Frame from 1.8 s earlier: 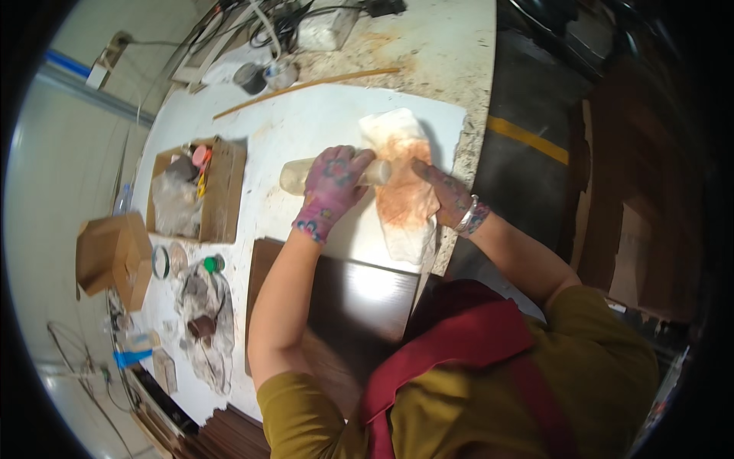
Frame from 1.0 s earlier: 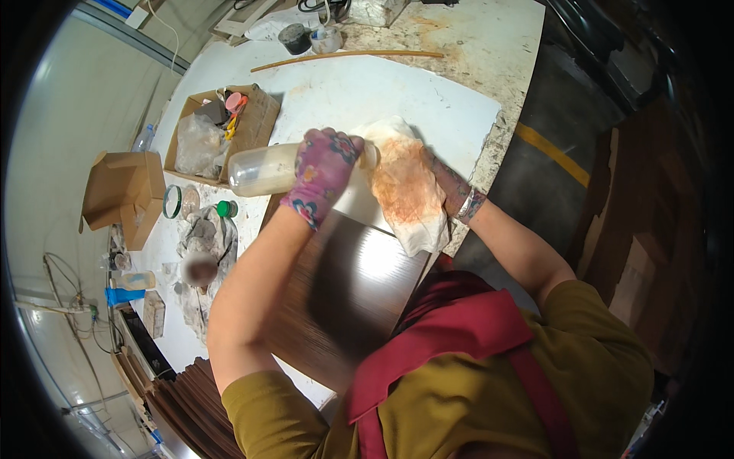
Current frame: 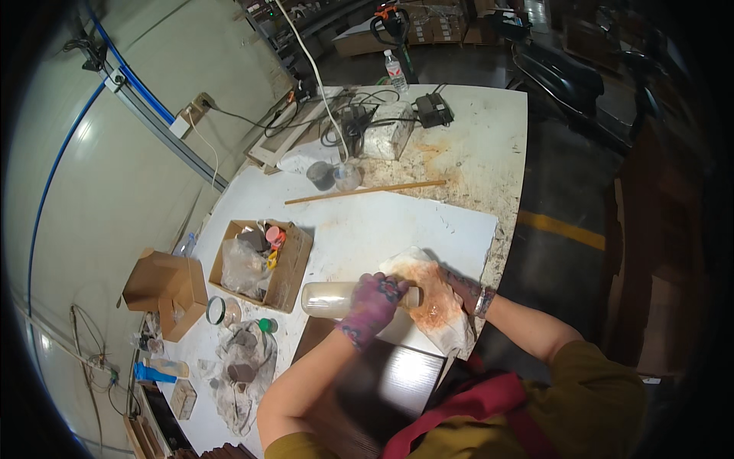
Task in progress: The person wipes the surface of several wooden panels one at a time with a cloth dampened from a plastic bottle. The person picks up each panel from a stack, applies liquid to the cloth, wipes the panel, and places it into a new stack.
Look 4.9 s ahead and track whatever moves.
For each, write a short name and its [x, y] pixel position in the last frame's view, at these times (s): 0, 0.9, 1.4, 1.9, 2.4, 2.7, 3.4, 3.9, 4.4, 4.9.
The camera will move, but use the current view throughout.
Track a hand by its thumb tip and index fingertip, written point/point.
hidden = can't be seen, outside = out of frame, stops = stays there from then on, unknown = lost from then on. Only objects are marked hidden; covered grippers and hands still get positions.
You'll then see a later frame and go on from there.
translucent plastic bottle: [347, 299] [321, 257] stops
stained white wiping cloth: [434, 301] [445, 269] [442, 331] [399, 418] outside [430, 368] [422, 354] [445, 324] [424, 333] [399, 343]
glossy brown wooden panel: [373, 379] [373, 379] [355, 408] [353, 410] [355, 406] [356, 411] [354, 403] [362, 403] [355, 403] [347, 400]
left hand: [402, 299]/[406, 288] [288, 308]/[268, 295] [324, 415]/[310, 402] [325, 411]/[309, 399] [326, 408]/[310, 396] [326, 411]/[312, 397] stops
right hand: [438, 266]/[421, 262] [454, 245]/[434, 254] [456, 336]/[443, 314] [432, 427]/[399, 426] outside [455, 382]/[434, 373] [441, 360]/[428, 354] [451, 337]/[444, 318] [447, 339]/[435, 328] [419, 342]/[399, 337]

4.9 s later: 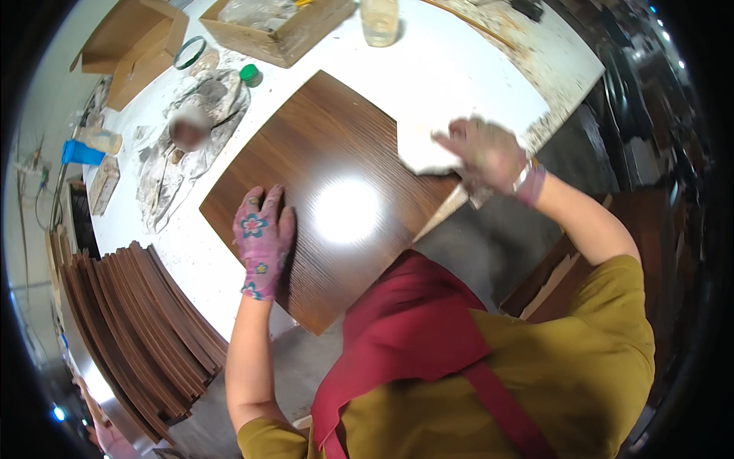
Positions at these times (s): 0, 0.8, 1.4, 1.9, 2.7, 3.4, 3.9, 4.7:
stained white wiping cloth: [434, 146] [328, 118] [247, 249] [208, 188] [218, 185] [260, 139] [202, 203] [197, 259]
glossy brown wooden panel: [327, 197] [323, 204] [314, 180] [330, 194] [349, 178] [326, 196] [325, 192] [319, 171]
left hand: [287, 211]/[277, 189] [297, 198]/[290, 177] [352, 268]/[354, 248] [378, 279]/[378, 257] [395, 244]/[395, 228] [344, 216]/[334, 187] [345, 217]/[332, 190] [341, 237]/[339, 217]
right hand: [455, 157]/[440, 138] [339, 135]/[348, 128] [264, 250]/[258, 245] [219, 195]/[218, 189] [230, 185]/[228, 183] [287, 155]/[266, 148] [216, 207]/[213, 205] [209, 274]/[205, 262]

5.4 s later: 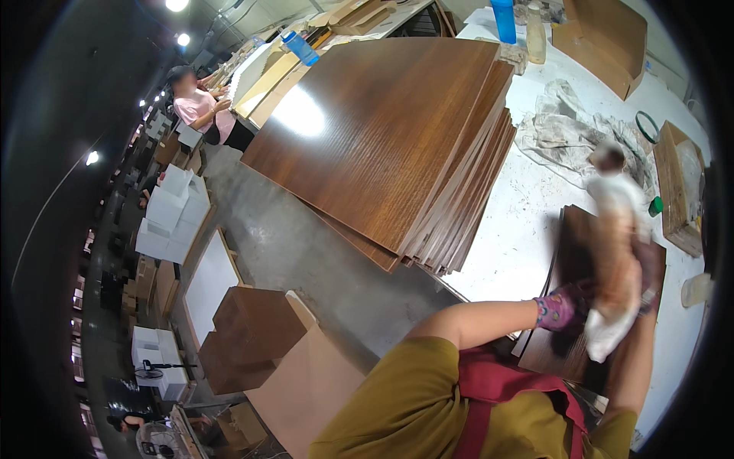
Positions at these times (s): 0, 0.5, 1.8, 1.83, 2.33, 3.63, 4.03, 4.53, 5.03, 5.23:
stained white wiping cloth: [616, 262] [638, 309] [675, 344] [672, 344] [651, 379] [537, 369] [537, 371] [625, 361] [529, 372] [549, 373]
glossy brown wooden panel: [591, 310] [593, 288] [615, 367] [613, 366] [601, 321] [590, 312] [593, 312] [581, 307] [592, 311] [597, 311]
left hand: [582, 314]/[591, 306] [566, 192]/[562, 201] [521, 401]/[554, 404] [517, 403]/[549, 407] [495, 370]/[522, 361] [570, 247]/[569, 222] [569, 246]/[569, 219] [563, 244]/[565, 221] [569, 250]/[570, 225] [571, 250]/[572, 224]
right hand: [626, 239]/[623, 223] [631, 330]/[642, 317] [664, 364]/[678, 344] [661, 363]/[675, 344] [665, 357]/[679, 335] [551, 388]/[540, 375] [558, 389]/[548, 375] [621, 397]/[628, 378] [537, 391]/[539, 382] [548, 392]/[547, 384]

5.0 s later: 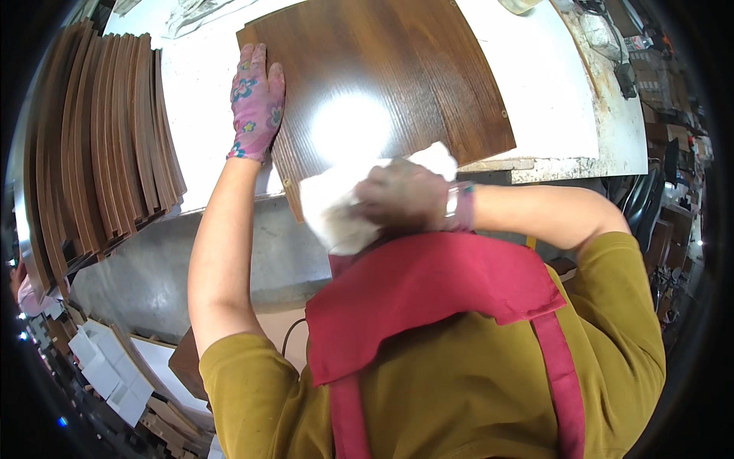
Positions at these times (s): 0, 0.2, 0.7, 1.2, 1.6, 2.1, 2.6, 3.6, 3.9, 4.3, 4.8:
stained white wiping cloth: [347, 207] [377, 187] [562, 170] [467, 133] [450, 92] [443, 77] [471, 122] [420, 5] [416, 2] outside [309, 5]
glossy brown wooden panel: [373, 92] [381, 87] [380, 96] [382, 89] [381, 71] [369, 69] [375, 79] [371, 79] [371, 77] [370, 74] [365, 81]
left hand: [278, 66]/[261, 47] [281, 65]/[264, 44] [271, 69]/[264, 45] [358, 8]/outside [359, 18]/outside [361, 15]/outside [370, 16]/outside [419, 104]/[422, 71] [420, 102]/[423, 71] [426, 102]/[430, 71] [424, 106]/[426, 79]
right hand: [382, 216]/[372, 205] [396, 205]/[389, 198] [566, 158]/[570, 145] [491, 153]/[479, 133] [465, 109]/[461, 82] [441, 95]/[437, 65] [479, 152]/[471, 123] [423, 3]/outside outside [430, 4]/outside [314, 25]/[304, 15]

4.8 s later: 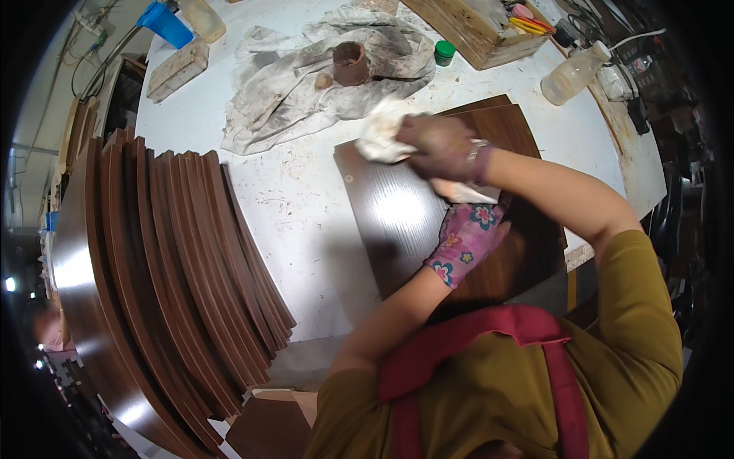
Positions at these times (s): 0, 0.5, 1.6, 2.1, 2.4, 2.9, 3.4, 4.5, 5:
stained white wiping cloth: [392, 135] [519, 113] [557, 188] [553, 209] [514, 127] [520, 144] [556, 213] [509, 153] [528, 137]
glossy brown wooden panel: [447, 207] [458, 204] [482, 211] [477, 207] [482, 203] [477, 210] [469, 207] [459, 218] [469, 205]
left hand: [501, 227]/[500, 201] [503, 221]/[499, 188] [386, 259]/[360, 240] [437, 122]/[419, 100] [446, 125]/[428, 105] [440, 119]/[426, 96] [361, 249]/[333, 237] [441, 134]/[420, 110] [447, 131]/[428, 107]
right hand: [401, 160]/[389, 147] [507, 126]/[503, 111] [551, 152]/[547, 141] [560, 225]/[556, 213] [515, 142]/[513, 131] [517, 115]/[513, 106] [554, 213]/[550, 202] [503, 132]/[498, 123] [522, 113]/[520, 104]

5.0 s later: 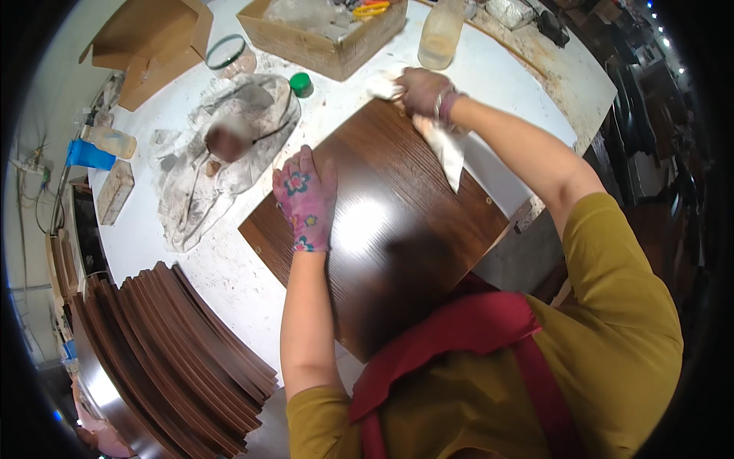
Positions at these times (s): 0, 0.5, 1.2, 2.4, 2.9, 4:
stained white wiping cloth: [422, 120] [404, 146] [331, 279] [228, 351] [474, 255] [301, 304]
glossy brown wooden panel: [373, 224] [376, 233] [364, 221] [275, 227] stops
glossy brown wooden panel: [101, 384] [101, 384] [101, 384] [146, 392] [237, 405] [365, 253]
left hand: [329, 162]/[305, 148] [325, 162]/[306, 148] [322, 310]/[301, 297] outside outside [366, 352]/[359, 334]
right hand: [405, 100]/[401, 92] [363, 130]/[360, 126] [358, 280]/[349, 279] [167, 374]/[158, 366] [417, 249]/[387, 218] [298, 320]/[278, 316]

